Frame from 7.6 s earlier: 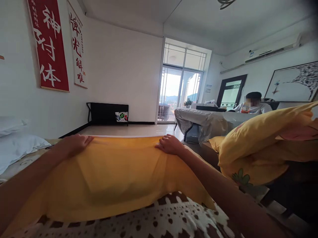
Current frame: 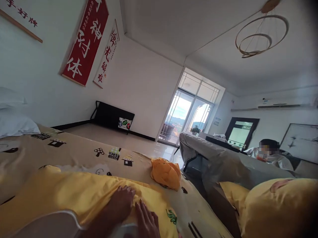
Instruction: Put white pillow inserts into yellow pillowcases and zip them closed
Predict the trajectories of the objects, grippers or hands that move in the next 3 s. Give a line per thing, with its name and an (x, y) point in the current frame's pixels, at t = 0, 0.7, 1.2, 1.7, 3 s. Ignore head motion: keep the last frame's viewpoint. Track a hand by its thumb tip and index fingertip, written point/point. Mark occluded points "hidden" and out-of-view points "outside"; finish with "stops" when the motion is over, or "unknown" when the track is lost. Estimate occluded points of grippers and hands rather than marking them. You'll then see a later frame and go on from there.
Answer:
yellow pillowcase with white insert: (84, 205) (102, 206) (107, 211) (107, 209) (103, 203)
left hand: (131, 198)/(135, 198) outside outside (145, 211)/(164, 200) (150, 222)/(160, 200)
right hand: (127, 233)/(132, 207) (170, 221)/(160, 206) (158, 217)/(153, 214) (169, 217)/(161, 208) (156, 216)/(155, 211)

